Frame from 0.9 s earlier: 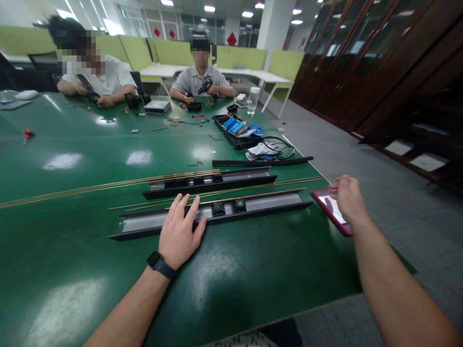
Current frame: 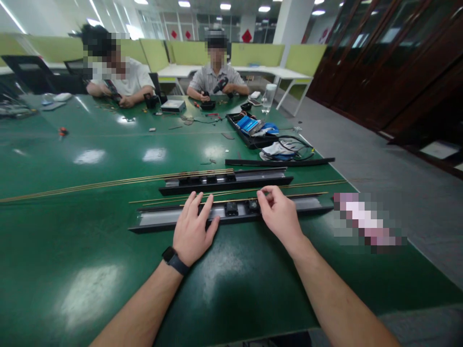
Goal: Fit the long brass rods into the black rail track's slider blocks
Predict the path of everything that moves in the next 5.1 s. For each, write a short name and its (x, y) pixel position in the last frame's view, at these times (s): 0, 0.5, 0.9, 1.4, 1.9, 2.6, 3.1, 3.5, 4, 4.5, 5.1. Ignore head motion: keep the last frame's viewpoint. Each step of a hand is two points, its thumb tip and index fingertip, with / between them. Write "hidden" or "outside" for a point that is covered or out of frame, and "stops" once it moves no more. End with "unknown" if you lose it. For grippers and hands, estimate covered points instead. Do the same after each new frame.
right hand: (258, 192)/(260, 193) (259, 197)/(259, 199) (261, 196)/(259, 200) stops

